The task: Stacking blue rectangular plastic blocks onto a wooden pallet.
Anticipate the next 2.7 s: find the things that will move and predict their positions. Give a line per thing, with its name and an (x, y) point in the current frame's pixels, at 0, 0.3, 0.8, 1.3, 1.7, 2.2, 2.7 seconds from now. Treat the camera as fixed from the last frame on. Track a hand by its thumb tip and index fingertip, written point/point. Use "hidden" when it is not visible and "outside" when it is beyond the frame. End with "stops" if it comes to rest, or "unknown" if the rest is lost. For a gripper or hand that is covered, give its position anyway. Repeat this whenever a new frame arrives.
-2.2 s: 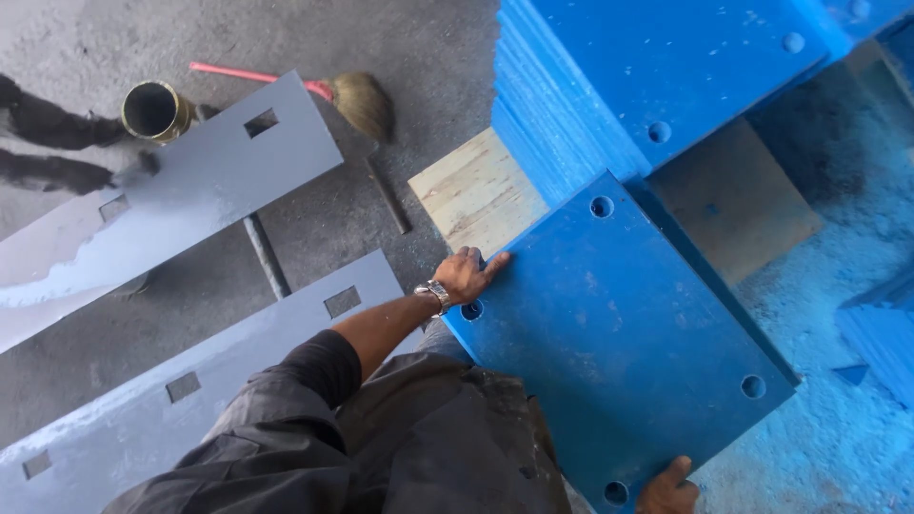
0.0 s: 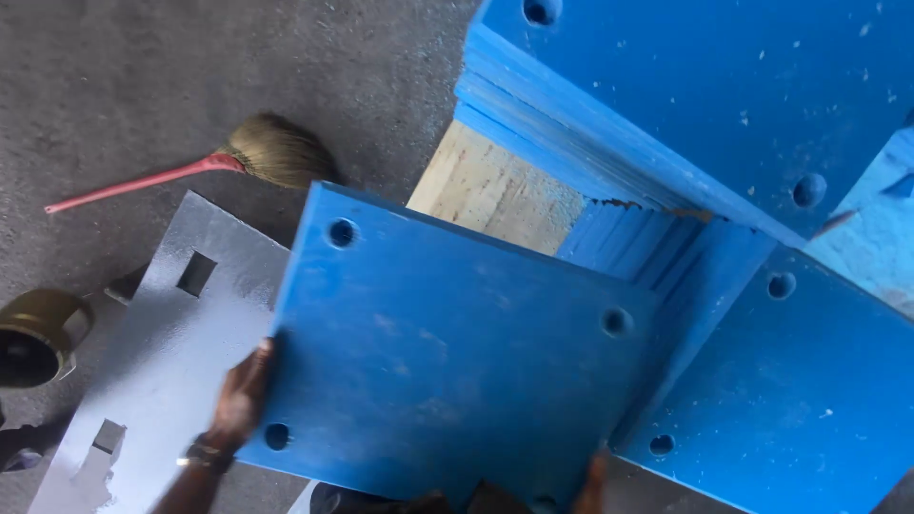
blue plastic block with four holes: (450, 357) (406, 305) (435, 243) (449, 214) (450, 209) (482, 199) (488, 197)
left hand: (262, 344)/(276, 363) (270, 292)/(272, 317) (378, 205)/(372, 231) (393, 189)/(387, 207) (396, 194)/(391, 209) (419, 187)/(411, 194) (430, 181)/(422, 185)
right hand: (588, 474)/(571, 464) (534, 376)/(525, 381) (527, 300)/(513, 301) (524, 285)/(512, 286) (503, 297)/(491, 297) (521, 288)/(518, 286) (517, 280)/(515, 281)

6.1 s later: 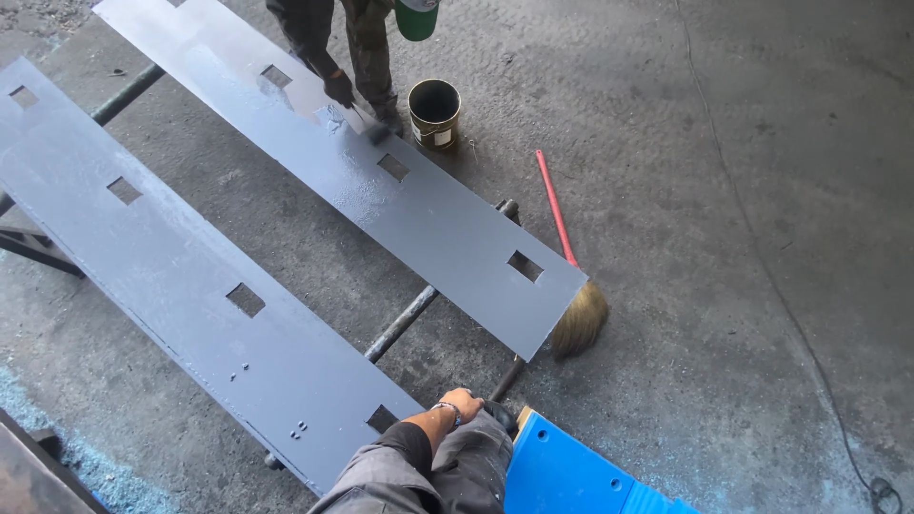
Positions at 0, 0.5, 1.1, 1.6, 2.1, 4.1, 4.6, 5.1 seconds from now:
left hand: (481, 401)/(470, 403) (519, 409)/(507, 407) outside outside outside unknown

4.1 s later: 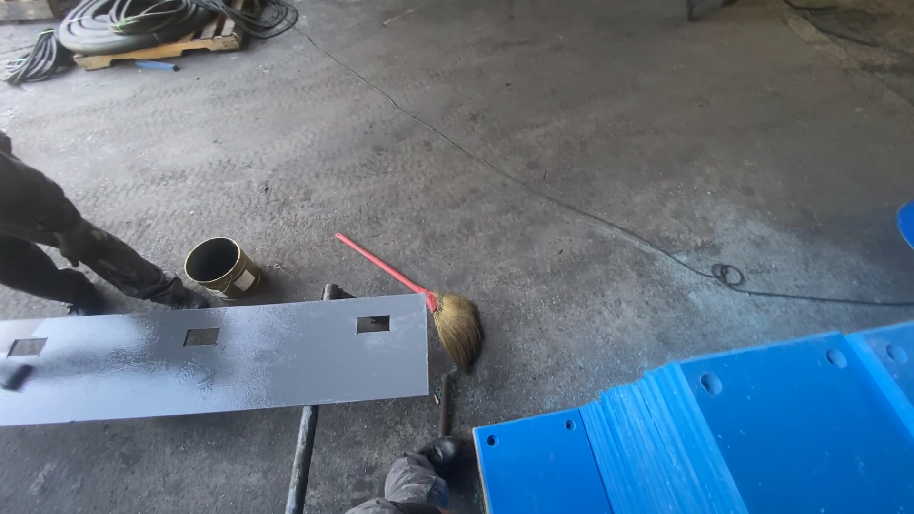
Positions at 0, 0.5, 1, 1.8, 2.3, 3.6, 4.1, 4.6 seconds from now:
blue plastic block with four holes: hidden hidden outside (533, 457) (537, 456) (562, 452) (566, 459) (583, 471)

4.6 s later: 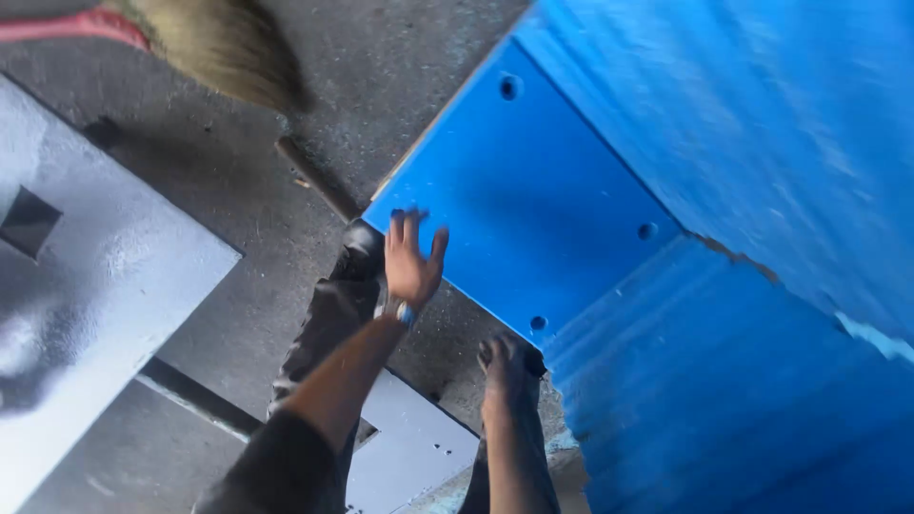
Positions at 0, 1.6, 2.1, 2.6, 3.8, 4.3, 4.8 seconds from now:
bunch of blue plastic blocks: hidden outside outside (463, 357) (497, 202) (517, 205) (528, 194)
left hand: (445, 232)/(426, 213) outside (480, 493)/(438, 480) (221, 263)/(243, 297) (393, 126)/(383, 140) (406, 135)/(394, 137) (440, 126)/(418, 124)

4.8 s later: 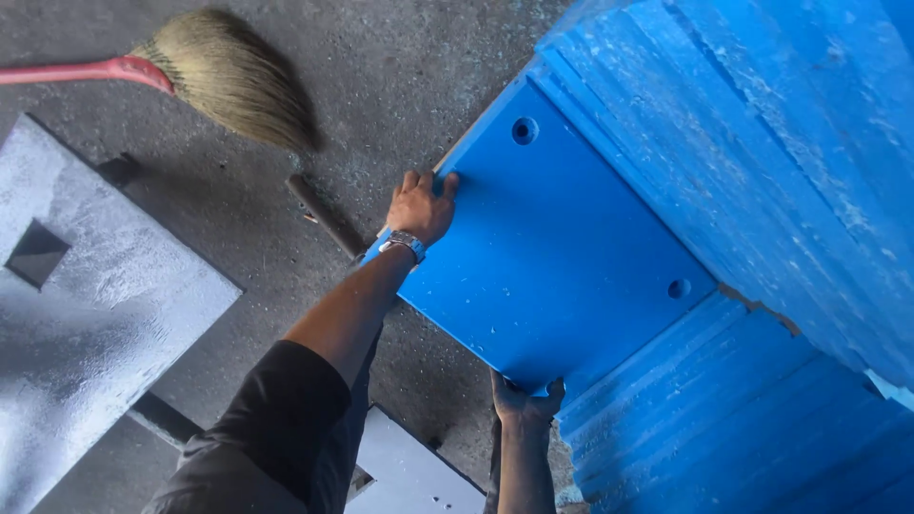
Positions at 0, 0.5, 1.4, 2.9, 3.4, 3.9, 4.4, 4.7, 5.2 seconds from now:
bunch of blue plastic blocks: (540, 240) (563, 253) stops
bunch of speckled blue plastic blocks: outside outside outside outside outside outside (463, 436) (447, 346) (498, 295)
left hand: (452, 176)/(430, 172) (541, 415)/(545, 394) outside outside outside outside/(542, 468) (250, 371)/(268, 323) (282, 258)/(274, 256) (409, 188)/(377, 208)
right hand: (557, 368)/(542, 339) outside outside outside outside unknown

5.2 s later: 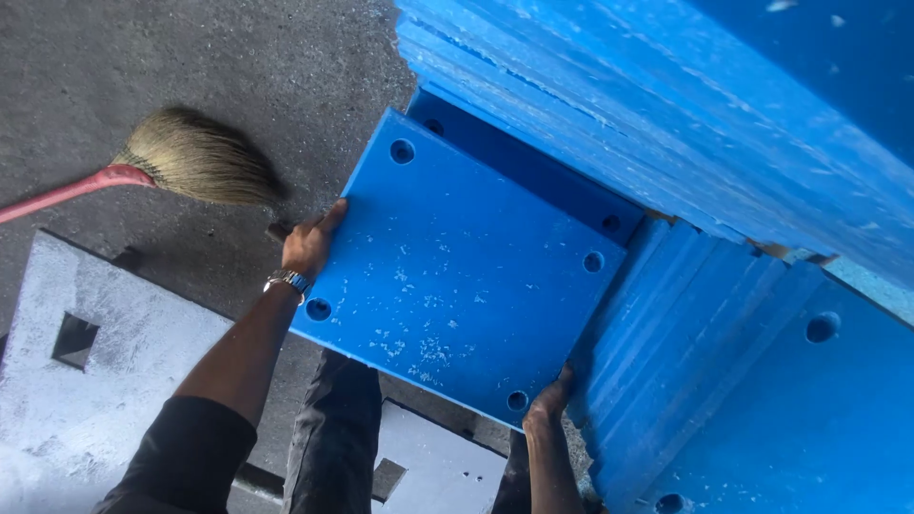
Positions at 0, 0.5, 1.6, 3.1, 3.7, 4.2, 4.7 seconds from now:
bunch of speckled blue plastic blocks: (457, 271) (462, 253) (499, 229) (515, 209) stops
bunch of blue plastic blocks: (807, 421) (807, 421) (807, 421) (846, 446) (655, 457) (475, 428) (427, 317)
left hand: (341, 202)/(331, 227) (346, 200)/(340, 219) (396, 185)/(364, 193) (705, 435)/(642, 369) (515, 445)/(479, 388) (286, 383)/(289, 368) (275, 282)/(267, 289)
right hand: (568, 360)/(547, 346) (514, 406)/(507, 411) (544, 345)/(522, 331) outside/(900, 498) outside unknown

